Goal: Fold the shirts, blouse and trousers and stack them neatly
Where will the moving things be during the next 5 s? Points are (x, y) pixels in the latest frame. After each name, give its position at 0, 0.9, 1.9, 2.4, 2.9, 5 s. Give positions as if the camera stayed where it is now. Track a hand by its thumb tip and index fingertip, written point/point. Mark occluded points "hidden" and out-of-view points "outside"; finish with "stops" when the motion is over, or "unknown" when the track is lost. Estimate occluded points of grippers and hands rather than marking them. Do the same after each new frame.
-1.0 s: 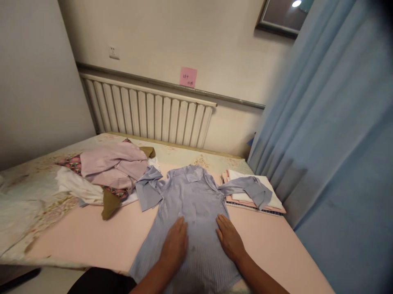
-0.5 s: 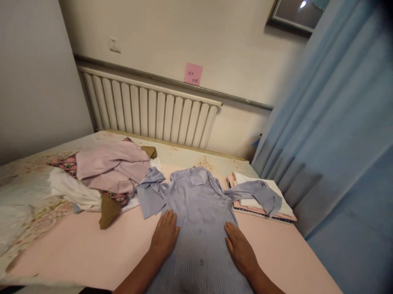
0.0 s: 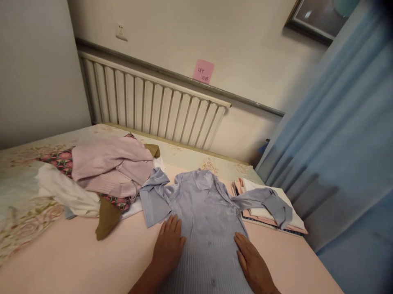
light blue ribbed button-up shirt: (206, 232) (206, 232) (203, 216) (201, 216) (202, 215) (203, 232)
right hand: (239, 253)/(234, 237) (239, 251)/(234, 237) (203, 171)/(202, 170) (198, 168)/(196, 167) (198, 167)/(196, 163) (289, 229)/(294, 236)

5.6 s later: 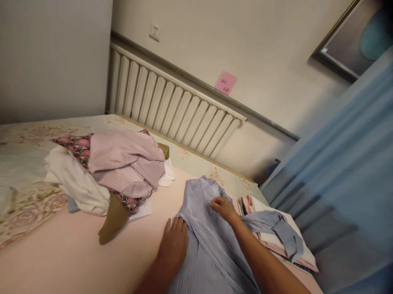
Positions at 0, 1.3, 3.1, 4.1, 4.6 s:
light blue ribbed button-up shirt: hidden (208, 244) (208, 247) (219, 247) (223, 249)
left hand: (185, 235)/(188, 224) (180, 234)/(182, 225) (179, 253)/(181, 252) (201, 286)/(204, 281) (204, 287)/(205, 281)

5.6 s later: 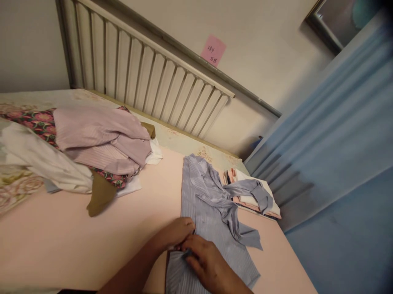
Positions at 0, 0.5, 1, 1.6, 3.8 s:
left hand: (193, 228)/(193, 235) (195, 230)/(195, 234) (195, 231)/(197, 232) (178, 209)/(180, 209) unknown
right hand: (190, 261)/(177, 253) (195, 273)/(183, 274) outside (195, 268)/(190, 273) unknown

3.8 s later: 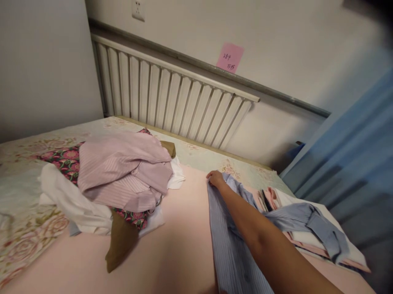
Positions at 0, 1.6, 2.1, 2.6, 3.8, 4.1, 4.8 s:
light blue ribbed button-up shirt: hidden (218, 236) (214, 238) (224, 247) (228, 257) (226, 257) (225, 256)

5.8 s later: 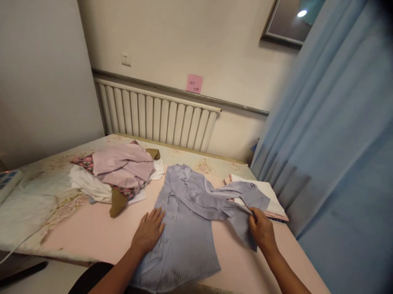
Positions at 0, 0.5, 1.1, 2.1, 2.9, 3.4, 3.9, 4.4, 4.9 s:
left hand: (164, 224)/(166, 212) (163, 224)/(166, 212) (163, 224)/(166, 212) (143, 247)/(138, 253) (141, 245)/(141, 244) (161, 240)/(164, 231) (166, 237)/(165, 223) (176, 224)/(181, 213) (170, 220)/(174, 221)
right hand: (252, 215)/(247, 209) (252, 214)/(249, 216) (252, 234)/(249, 233) (253, 237)/(250, 234) (253, 237)/(251, 234) (248, 239)/(247, 240) (225, 193)/(223, 191) (210, 225)/(205, 216) (210, 231)/(201, 226)

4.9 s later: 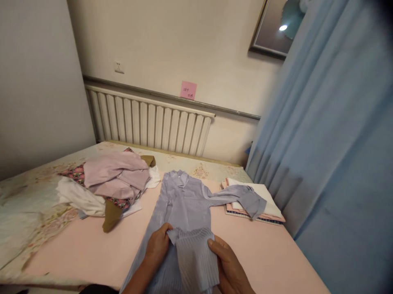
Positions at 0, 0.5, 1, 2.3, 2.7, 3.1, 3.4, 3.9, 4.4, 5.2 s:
left hand: (168, 231)/(173, 231) (166, 233)/(169, 228) (167, 227)/(166, 220) (171, 240)/(172, 228) stops
right hand: (212, 240)/(202, 235) (197, 212)/(196, 213) (186, 207)/(188, 205) (198, 248)/(190, 242) stops

